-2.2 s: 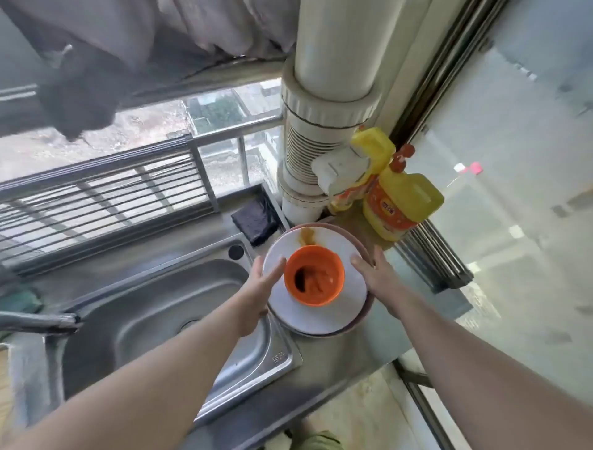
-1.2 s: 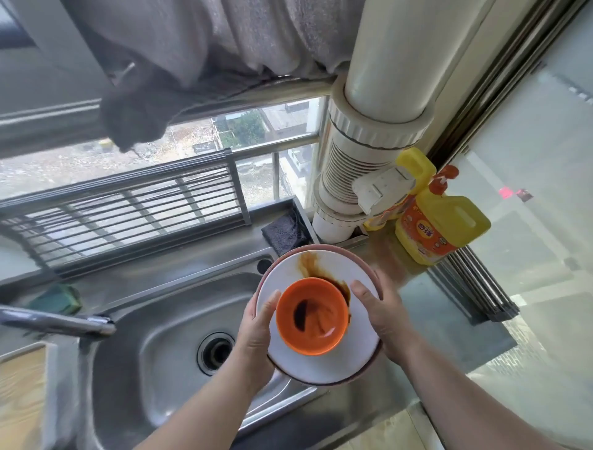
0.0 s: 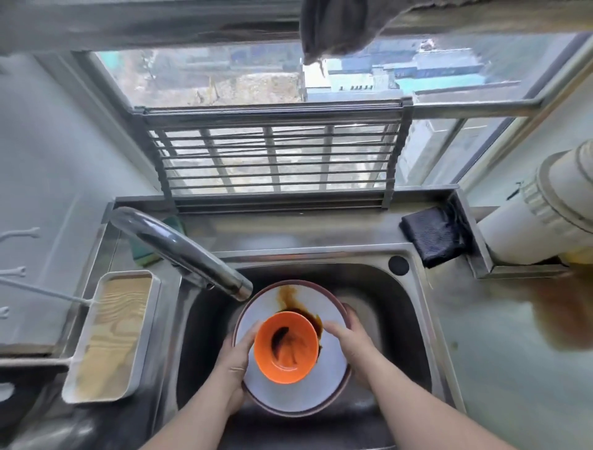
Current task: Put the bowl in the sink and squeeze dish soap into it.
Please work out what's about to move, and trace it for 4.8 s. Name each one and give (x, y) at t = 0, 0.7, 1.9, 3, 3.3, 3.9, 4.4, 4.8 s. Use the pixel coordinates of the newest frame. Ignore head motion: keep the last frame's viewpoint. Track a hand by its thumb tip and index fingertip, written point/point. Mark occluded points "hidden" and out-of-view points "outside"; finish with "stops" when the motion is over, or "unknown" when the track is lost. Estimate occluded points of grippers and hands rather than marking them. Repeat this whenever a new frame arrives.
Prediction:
yellow dish soap pump bottle: outside outside outside (338, 203) (321, 192) (328, 202) stops
left hand: (267, 321)/(261, 320) (255, 376)/(256, 368) outside (362, 217)/(336, 182) (320, 231)/(297, 162) (363, 252)/(336, 204) outside outside
right hand: (318, 322)/(332, 307) (391, 394)/(386, 355) outside (380, 216)/(385, 171) (345, 193)/(353, 146) (379, 215)/(405, 141) (181, 128)/(149, 72) unknown

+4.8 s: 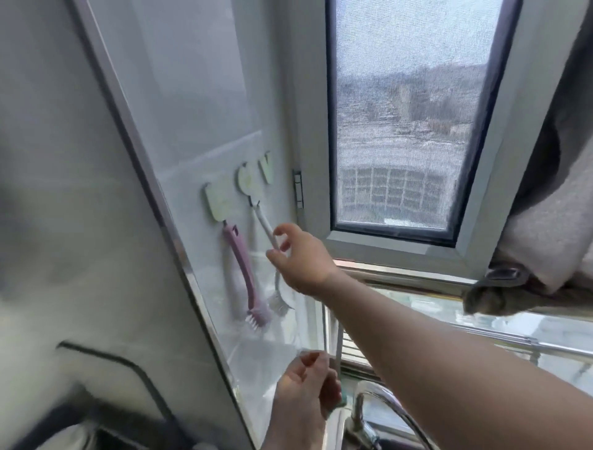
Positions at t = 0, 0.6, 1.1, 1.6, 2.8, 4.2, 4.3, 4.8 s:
white dish brush: (275, 255) (314, 223) (402, 396) outside (454, 432) outside outside outside
left hand: (327, 359)/(326, 362) (298, 301)/(309, 293) (382, 349)/(415, 383) outside (462, 445)/(466, 446) outside outside outside
right hand: (267, 250)/(271, 234) (289, 199)/(284, 190) (421, 386)/(431, 412) outside (446, 346)/(445, 366) outside outside outside

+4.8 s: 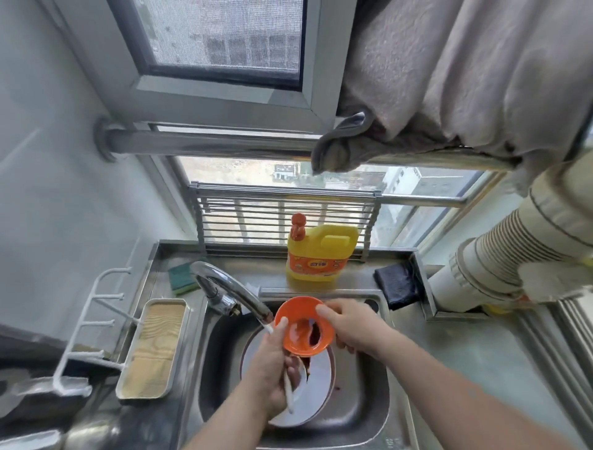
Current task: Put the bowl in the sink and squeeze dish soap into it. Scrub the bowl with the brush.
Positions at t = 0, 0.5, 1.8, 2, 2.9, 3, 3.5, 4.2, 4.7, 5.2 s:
orange bowl: (304, 326) (320, 266) (298, 252) (297, 253) (297, 252) (296, 253) (299, 257) stops
white dish brush: (284, 371) (296, 294) (261, 271) (259, 270) (261, 269) stops
left hand: (289, 319)/(296, 334) (313, 270)/(303, 275) (272, 253)/(271, 251) (272, 253)/(270, 251) (270, 257)/(270, 249) (270, 258)/(269, 250) (271, 263)/(270, 252) stops
right hand: (320, 305)/(319, 310) (285, 208)/(290, 227) (288, 209)/(289, 226) (287, 211)/(288, 223) (291, 208)/(289, 224) (286, 214)/(287, 225) (286, 214)/(285, 225) (287, 217)/(278, 199) (290, 213)/(280, 206) (290, 211)/(283, 218)

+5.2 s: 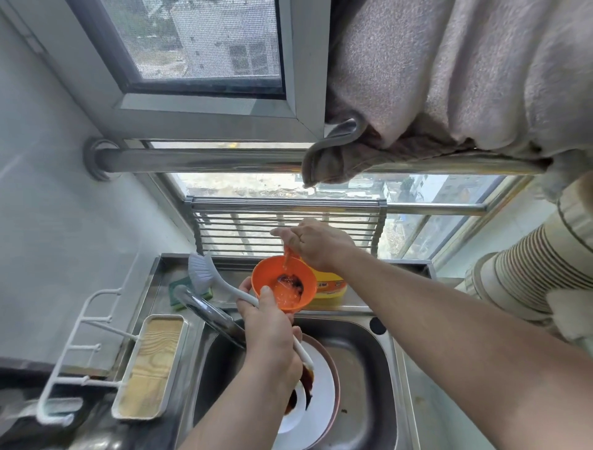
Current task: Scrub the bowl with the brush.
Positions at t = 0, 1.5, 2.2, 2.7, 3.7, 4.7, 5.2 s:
orange bowl: (284, 283) (288, 288) (302, 310) (351, 429) (262, 391) (264, 371) (265, 366)
white dish brush: (247, 298) (252, 303) (260, 321) (307, 411) (229, 410) (241, 404) (244, 399)
left hand: (258, 289)/(253, 275) (263, 297)/(253, 284) (273, 313)/(272, 299) (320, 413)/(323, 401) (252, 400)/(253, 408) (253, 384)/(262, 387) (255, 379)/(264, 384)
right hand: (278, 228)/(275, 235) (282, 229)/(275, 208) (326, 191)/(315, 205) (387, 345)/(375, 355) (272, 340)/(268, 330) (231, 331)/(234, 323) (232, 332)/(232, 320)

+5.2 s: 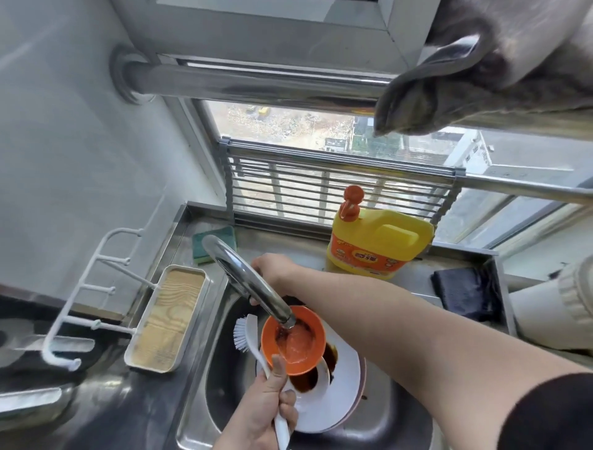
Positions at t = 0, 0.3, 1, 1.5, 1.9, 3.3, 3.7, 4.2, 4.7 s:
orange bowl: (293, 340) (300, 342) (298, 345) (297, 352) (307, 368) (298, 352) (306, 361) (336, 369) (355, 413)
white dish brush: (266, 371) (270, 371) (267, 373) (264, 380) (275, 406) (252, 369) (254, 374) (290, 391) (319, 402)
left hand: (282, 353)/(289, 359) (286, 356)/(294, 361) (284, 360)/(288, 363) (281, 363)/(286, 370) (290, 380)/(296, 390) (289, 364)/(297, 362) (294, 370)/(302, 382) (303, 390)/(302, 386) (355, 424)/(352, 428)
right hand: (258, 297)/(258, 284) (260, 298)/(260, 286) (257, 287)/(261, 292) (347, 332)/(343, 329) outside (296, 383)/(309, 387) (300, 390)/(287, 390) (337, 409)/(324, 405) outside/(356, 444)

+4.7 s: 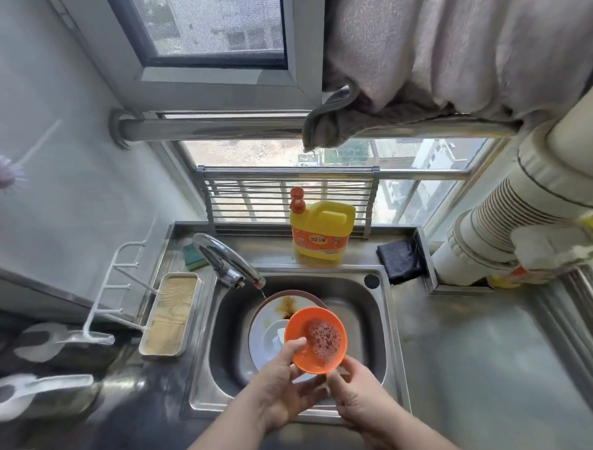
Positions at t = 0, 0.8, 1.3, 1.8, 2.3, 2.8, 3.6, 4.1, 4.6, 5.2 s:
orange bowl: (315, 340) (283, 339) (265, 333) (262, 333) (270, 339) (269, 335) (277, 341) (275, 340) (276, 339) (266, 347)
white dish brush: (292, 342) (332, 337) (289, 348) (280, 355) (274, 358) (285, 363) (276, 371) (291, 370) (281, 361) (267, 377)
left hand: (316, 347)/(320, 359) (256, 323)/(272, 325) (250, 323)/(259, 312) (245, 326)/(251, 315) (251, 331)/(260, 321) (253, 324)/(260, 316) (260, 331)/(267, 320) (262, 322)/(274, 316) (255, 332)/(267, 323) (250, 323)/(262, 321)
right hand: (322, 366)/(319, 362) (359, 357)/(345, 335) (305, 366)/(298, 339) (294, 374)/(291, 350) (281, 376)/(280, 358) (294, 384)/(292, 364) (285, 387)/(274, 384) (317, 404)/(296, 380) (290, 382)/(281, 375) (277, 390)/(275, 378)

